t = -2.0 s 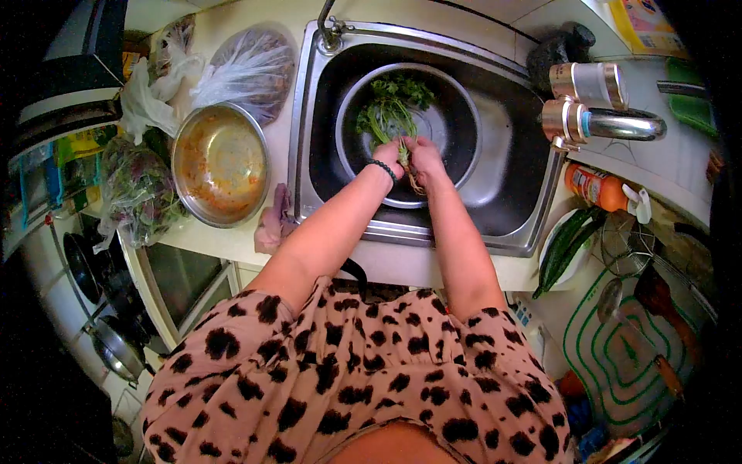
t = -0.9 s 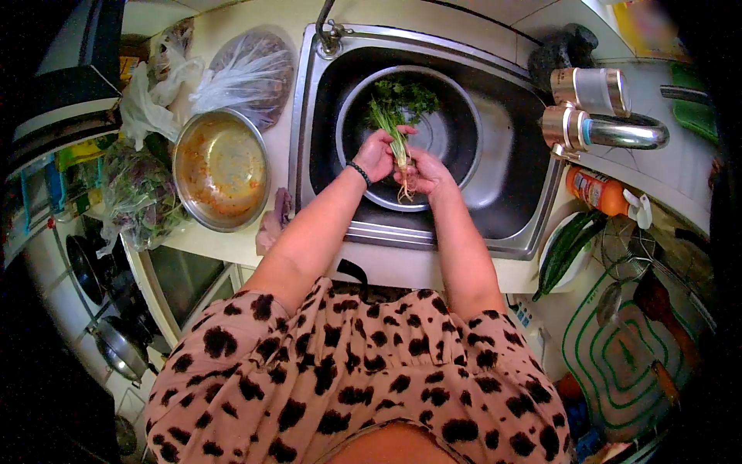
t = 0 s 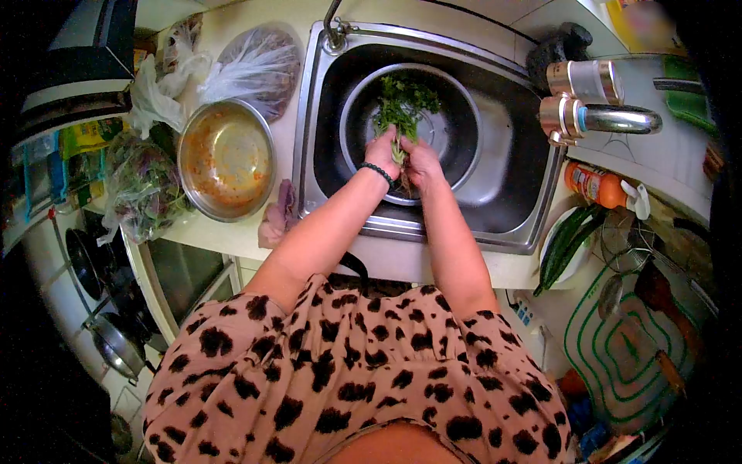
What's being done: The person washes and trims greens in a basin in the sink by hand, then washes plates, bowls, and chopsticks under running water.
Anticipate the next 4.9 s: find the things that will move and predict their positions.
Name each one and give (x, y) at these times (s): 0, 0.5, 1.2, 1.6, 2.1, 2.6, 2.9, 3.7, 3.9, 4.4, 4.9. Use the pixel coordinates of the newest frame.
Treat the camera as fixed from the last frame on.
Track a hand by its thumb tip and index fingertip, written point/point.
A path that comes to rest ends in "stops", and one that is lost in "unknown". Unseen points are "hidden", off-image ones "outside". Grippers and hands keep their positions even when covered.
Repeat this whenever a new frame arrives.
bunch of leafy greens: (401, 114) (400, 110) (401, 116) (401, 114) (403, 116) (404, 112) (404, 113) (405, 109) (406, 112) (397, 115) (397, 131)
pale root end of greens: (402, 176) (388, 169) (397, 172) (402, 168) (408, 172) (400, 148) (395, 144) (410, 159) (398, 150) (365, 149) (341, 164)
left hand: (386, 127)/(397, 125) (373, 127)/(380, 123) (405, 134)/(405, 132) (384, 132)/(388, 129) (409, 159)/(410, 173) (398, 139)/(407, 146) (389, 142)/(402, 144) (411, 162)/(401, 164) (396, 156)/(394, 162) (361, 148)/(370, 164) (336, 162)/(365, 169)
right hand: (405, 133)/(399, 132) (443, 125)/(446, 126) (406, 142)/(404, 148) (401, 138)/(398, 141) (405, 136)/(400, 140) (406, 126)/(405, 129) (405, 135)/(407, 131) (407, 133)/(402, 127) (430, 153)/(430, 140) (383, 148)/(373, 132) (406, 146)/(406, 124)

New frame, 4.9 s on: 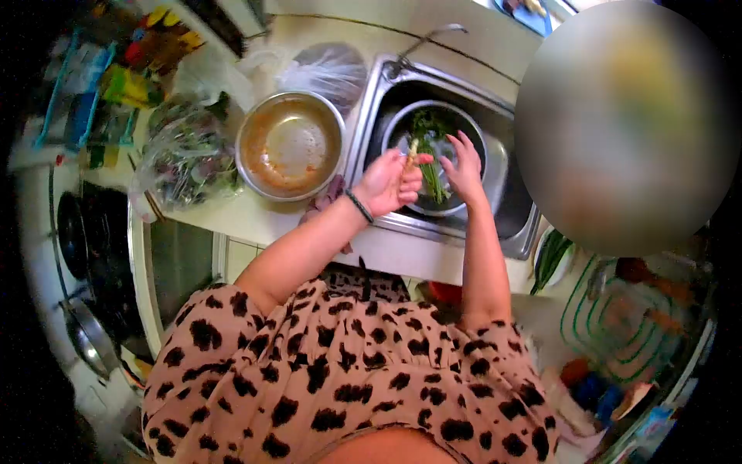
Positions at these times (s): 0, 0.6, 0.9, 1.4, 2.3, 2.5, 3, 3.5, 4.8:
bunch of leafy greens: (429, 148) (429, 148) (429, 148) (427, 145) (425, 137) (427, 134) (433, 153) (424, 132) (414, 142)
pale root end of greens: (410, 157) (312, 292) hidden hidden hidden hidden hidden hidden hidden
left hand: (407, 155)/(428, 163) (319, 301)/(327, 295) (223, 384)/(222, 384) (236, 370)/(232, 369) (430, 159)/(426, 160) (425, 153)/(424, 157) (422, 149)/(423, 150) (416, 151)/(412, 152) (419, 157)/(412, 160)
right hand: (446, 157)/(446, 141) (425, 188)/(424, 175) (305, 284)/(301, 278) (266, 335)/(264, 332) (430, 169)/(430, 166) (433, 161)/(434, 157) (457, 177)/(462, 174) (434, 157)/(434, 152) (435, 170)/(436, 167)

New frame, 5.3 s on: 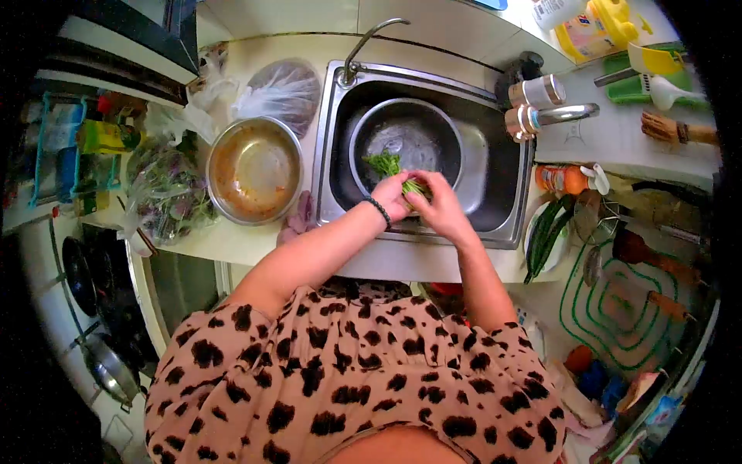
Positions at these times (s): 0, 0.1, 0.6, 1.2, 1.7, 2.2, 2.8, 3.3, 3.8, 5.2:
bunch of leafy greens: (393, 173) (398, 179) (398, 163) (402, 159) (404, 164) (405, 158) (400, 160) (396, 164) (392, 158) (371, 156)
left hand: (405, 168)/(419, 174) (401, 168)/(413, 172) (407, 155)/(418, 167) (405, 147)/(419, 154) (411, 154)/(418, 160) (415, 155)/(421, 156) (412, 162)/(418, 163) (404, 162)/(413, 170) (407, 164)/(413, 164) (378, 156)/(385, 160)
right hand: (418, 192)/(420, 176) (437, 179)/(435, 170) (440, 161)/(434, 156) (428, 181)/(427, 173) (428, 181)/(422, 182) (438, 167)/(432, 161) (420, 188)/(422, 178) (454, 173)/(451, 172) (406, 190)/(409, 181) (415, 139)/(418, 145)

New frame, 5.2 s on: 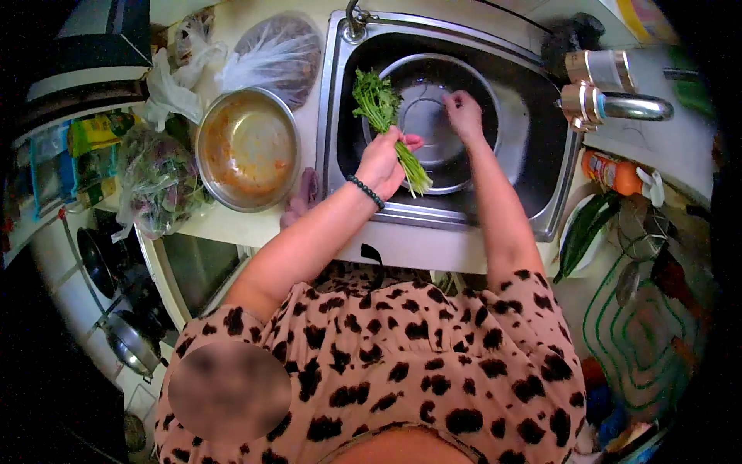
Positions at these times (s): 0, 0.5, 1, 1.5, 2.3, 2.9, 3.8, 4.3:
bunch of leafy greens: (387, 126) (397, 114) (404, 121) (402, 118) (418, 136) (408, 140) (394, 150) (397, 153)
left hand: (395, 127)/(404, 132) (421, 121)/(426, 124) (429, 126)/(423, 131) (416, 125)/(422, 132) (430, 146)/(439, 143) (421, 141)/(433, 141) (412, 162)/(416, 175) (414, 165)/(418, 178)
right hand: (444, 103)/(448, 110) (432, 139)/(439, 132) (433, 136)/(437, 140) (453, 103)/(457, 105) (446, 135)/(445, 134) (446, 152)/(446, 149) (443, 164)/(443, 158) (475, 140)/(472, 136)

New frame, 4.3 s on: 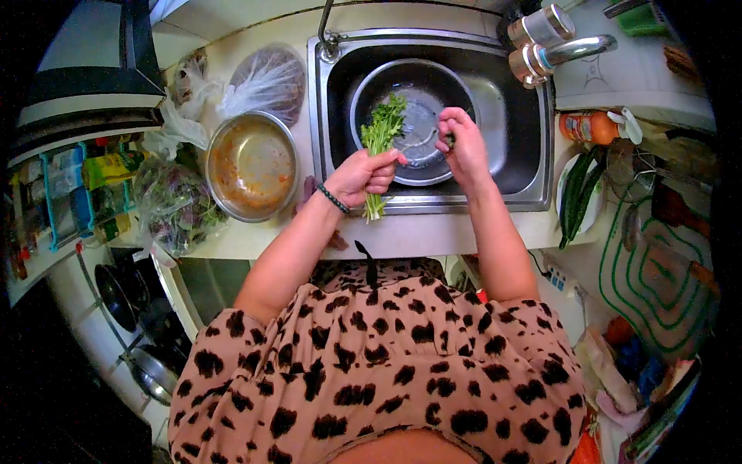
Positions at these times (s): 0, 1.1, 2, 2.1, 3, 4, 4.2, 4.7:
bunch of leafy greens: (379, 144) (389, 144) (379, 136) (378, 133) (377, 145) (385, 141) (391, 137) (395, 150)
left hand: (396, 151)/(402, 163) (393, 146)/(406, 154) (392, 141)/(399, 153) (391, 141)/(398, 153) (395, 164)/(394, 169) (401, 163)/(399, 164) (402, 162)/(399, 157) (382, 170)/(385, 155)
right hand: (446, 121)/(442, 118) (415, 148)/(419, 142) (429, 142)/(431, 142) (436, 139)/(437, 137) (455, 139)/(453, 137) (424, 159)/(421, 152) (428, 157)/(427, 155) (478, 144)/(469, 141)

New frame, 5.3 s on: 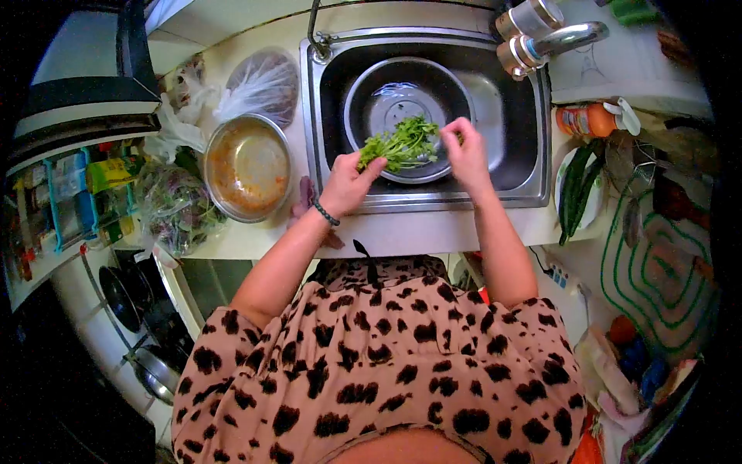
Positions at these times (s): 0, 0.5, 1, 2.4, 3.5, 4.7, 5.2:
bunch of leafy greens: (392, 148) (373, 139) (371, 138) (367, 132) (371, 146) (354, 141) (318, 132)
left hand: (385, 161)/(382, 162) (365, 142)/(359, 164) (355, 146)/(355, 166) (343, 140)/(363, 147) (399, 154)/(403, 166) (332, 159)/(333, 151) (292, 134)/(297, 122)
right hand: (444, 133)/(445, 134) (430, 121)/(425, 119) (453, 118)/(454, 116) (439, 112)/(434, 116) (389, 171)/(389, 171) (439, 198)/(435, 194) (424, 196)/(421, 192)

